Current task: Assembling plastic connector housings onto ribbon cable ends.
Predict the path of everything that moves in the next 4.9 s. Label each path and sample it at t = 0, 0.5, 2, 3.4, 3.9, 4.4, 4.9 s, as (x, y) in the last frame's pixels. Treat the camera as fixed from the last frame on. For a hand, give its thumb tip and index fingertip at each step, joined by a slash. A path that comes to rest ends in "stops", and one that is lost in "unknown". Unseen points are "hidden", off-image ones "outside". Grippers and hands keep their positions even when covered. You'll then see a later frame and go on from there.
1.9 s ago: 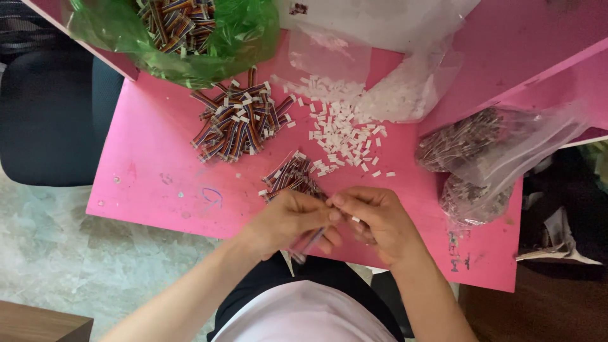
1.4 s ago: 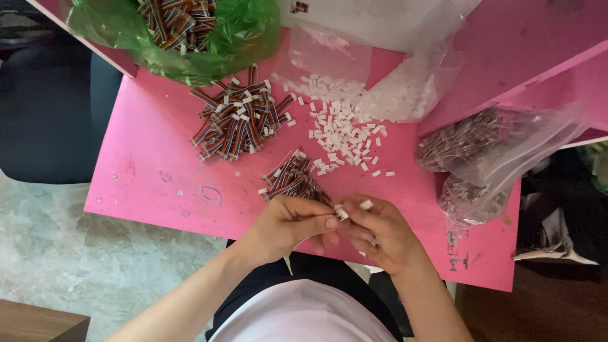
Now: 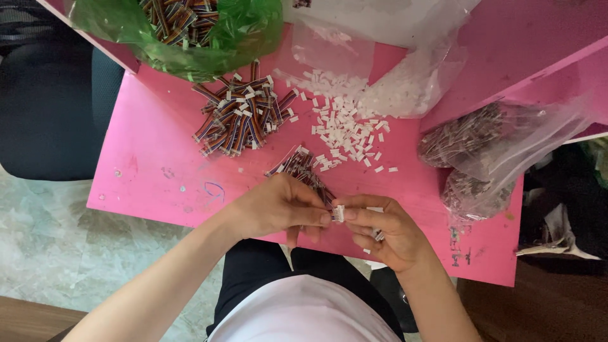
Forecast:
striped ribbon cable: (309, 220) (308, 220) (310, 204) hidden (283, 101) stops
striped ribbon cable: hidden hidden hidden hidden hidden (331, 196) (327, 234)
handful of white connector housings: (377, 229) (378, 232) (354, 211) (372, 206) (374, 231) (356, 226) (372, 229)
white connector housing: (338, 214) (339, 215) (328, 203) hidden hidden hidden hidden
left hand: (326, 219)/(323, 227) (325, 219)/(326, 224) (321, 215)/(314, 213) (278, 138)/(285, 121) (330, 224)/(334, 216) (334, 209)/(342, 207) (346, 218)/(356, 225)
right hand: (351, 215)/(339, 207) (353, 217)/(340, 208) (331, 214)/(326, 204) (366, 178)/(360, 179) (365, 203)/(357, 214) (334, 225)/(338, 235) (356, 198)/(357, 218)

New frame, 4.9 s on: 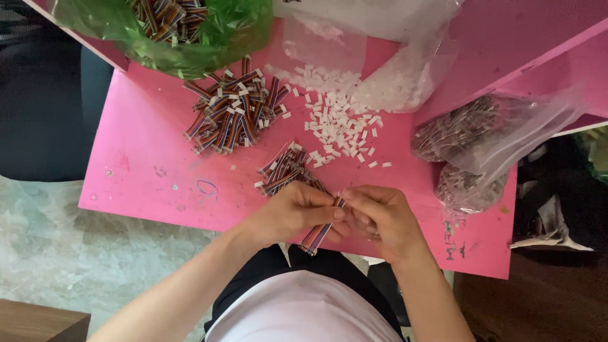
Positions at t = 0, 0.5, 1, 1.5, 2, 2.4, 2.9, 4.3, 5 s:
striped ribbon cable: (321, 229) (313, 217) (314, 212) (293, 223) (290, 224) (299, 218) (306, 208) (304, 219) (310, 201)
handful of white connector housings: (366, 223) (369, 215) (364, 228) (371, 225) (372, 225) (365, 214) (356, 210) (349, 214) (351, 207)
white connector housing: hidden hidden hidden (337, 212) (335, 213) (334, 214) (329, 206) (323, 213) (329, 202)
left hand: (340, 213)/(350, 219) (327, 208)/(335, 217) (331, 212)/(340, 219) (324, 216)/(322, 228) (321, 218)/(318, 231) (320, 214)/(319, 221) (324, 218)/(319, 223) (308, 214)/(309, 216) (317, 211)/(310, 206)
right hand: (350, 192)/(351, 212) (370, 192)/(345, 190) (349, 204)/(338, 204) (349, 214)/(341, 203) (350, 214)/(340, 204) (346, 216)/(338, 205) (331, 215)/(329, 208) (327, 217)/(324, 209) (333, 209)/(329, 201)

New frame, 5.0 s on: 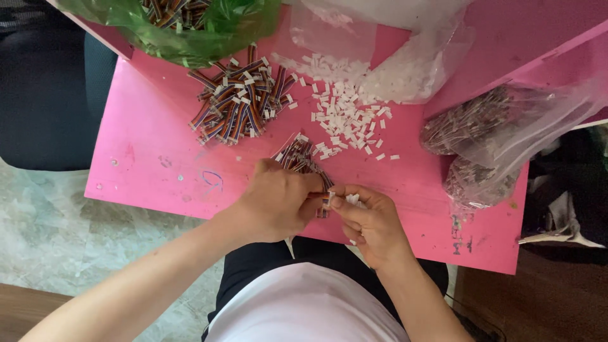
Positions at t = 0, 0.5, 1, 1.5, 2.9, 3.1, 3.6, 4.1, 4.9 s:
striped ribbon cable: (313, 196) (309, 198) (295, 150) (188, 71) stops
striped ribbon cable: hidden hidden hidden hidden (321, 209) (318, 215) (322, 212) (321, 206) (296, 217)
handful of white connector housings: (354, 200) (350, 201) (355, 190) (381, 209) (367, 217) (369, 211) (371, 224) (374, 227) (376, 234)
white connector housing: (332, 196) (328, 197) (307, 156) hidden hidden hidden hidden hidden hidden
left hand: (320, 204)/(313, 200) (317, 204)/(315, 203) (283, 163)/(286, 155) (330, 217)/(334, 201) (335, 194)/(341, 202) (333, 199)/(340, 206) (338, 213)/(345, 217) (336, 204)/(343, 205) (322, 217)/(320, 226)
right hand: (336, 203)/(332, 194) (334, 202)/(330, 193) (340, 194)/(336, 183) (380, 177)/(368, 187) (351, 181)/(339, 191) (371, 184)/(338, 176) (357, 196)/(354, 191) (359, 201)/(357, 188) (350, 215)/(338, 204)

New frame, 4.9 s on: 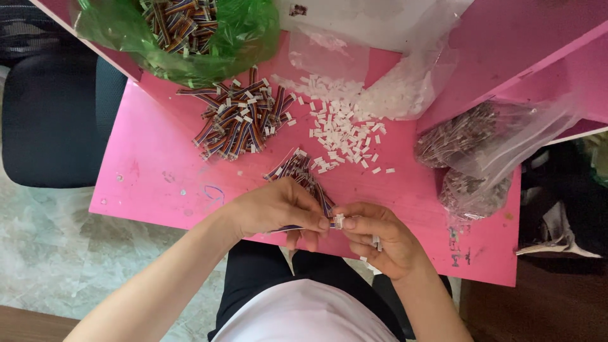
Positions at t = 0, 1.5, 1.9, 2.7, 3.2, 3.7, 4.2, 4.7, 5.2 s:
striped ribbon cable: (299, 226) (309, 222) (310, 221) (309, 223) (304, 226) (303, 227) (309, 219) (311, 209) (312, 202)
handful of white connector housings: (376, 242) (375, 237) (377, 236) (365, 222) (361, 221) (356, 224) (355, 223) (353, 218) (355, 209)
white connector housing: (338, 221) (337, 221) (338, 220) (333, 222) (329, 224) (324, 222) (327, 224) (326, 211) (328, 204)
left hand: (324, 225)/(322, 235) (327, 227)/(325, 232) (327, 225)/(323, 231) (321, 222)/(320, 228) (321, 225)/(319, 231) (315, 224)/(313, 232) (319, 229)/(315, 235) (318, 217)/(314, 226) (316, 216)/(314, 217)
right hand: (351, 224)/(339, 214) (347, 224)/(338, 214) (348, 223)/(339, 213) (339, 226)/(334, 217) (334, 227)/(330, 220) (330, 227)/(327, 217) (334, 228)/(329, 220) (328, 220)/(326, 212) (329, 211)/(327, 204)

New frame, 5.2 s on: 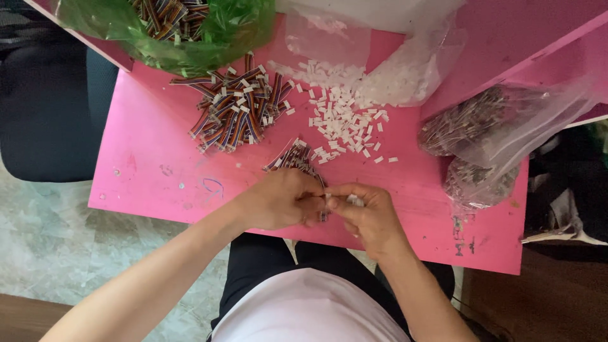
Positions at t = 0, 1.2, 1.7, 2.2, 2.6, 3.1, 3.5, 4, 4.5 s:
striped ribbon cable: (310, 197) (306, 188) (265, 53) stops
striped ribbon cable: hidden hidden hidden hidden (321, 184) (322, 199) (311, 203) (319, 210) (318, 206)
handful of white connector housings: (355, 201) (350, 195) (372, 195) (357, 220) (353, 232) (358, 220) (363, 209) (364, 217) (369, 222)
left hand: (315, 210)/(313, 211) (310, 189)/(305, 196) (308, 220)/(318, 195) (310, 206)/(315, 195) (311, 183)/(317, 196) (313, 170)/(329, 169) (328, 186)/(334, 195) (334, 206)/(343, 209) (330, 205)/(339, 207)
right hand: (329, 204)/(326, 197) (327, 198)/(324, 188) (374, 165)/(362, 171) (344, 192)/(337, 199) (333, 204)/(325, 208) (334, 216)/(329, 217) (351, 170)/(346, 189) (350, 194)/(338, 187) (348, 192)/(329, 192)

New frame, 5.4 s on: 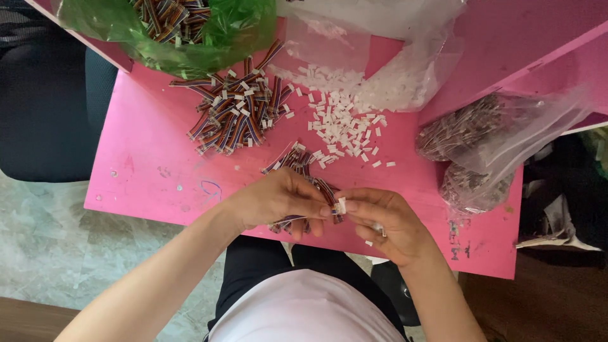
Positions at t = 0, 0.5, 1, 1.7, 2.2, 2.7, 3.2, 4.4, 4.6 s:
striped ribbon cable: (299, 217) (299, 214) (307, 213) (316, 199) (313, 198) (246, 107) hidden hidden hidden
striped ribbon cable: hidden hidden hidden hidden hidden hidden (333, 192) (317, 207) (313, 209)
handful of white connector housings: (377, 228) (379, 229) (381, 232) (367, 205) (361, 207) (360, 223) (358, 235) (366, 217) (346, 203)
left hand: (324, 215)/(328, 220) (325, 210)/(328, 217) (329, 213)/(329, 220) (324, 209)/(326, 218) (319, 209)/(317, 207) (256, 128)/(256, 110) (337, 198)/(336, 208) (331, 190)/(339, 200) (328, 195)/(339, 204)
right hand: (352, 207)/(341, 197) (353, 208)/(342, 198) (351, 209)/(341, 201) (341, 209)/(337, 203) (335, 205)/(333, 197) (349, 196)/(351, 195) (340, 200)/(340, 209) (355, 178)/(342, 181) (358, 190)/(338, 187)

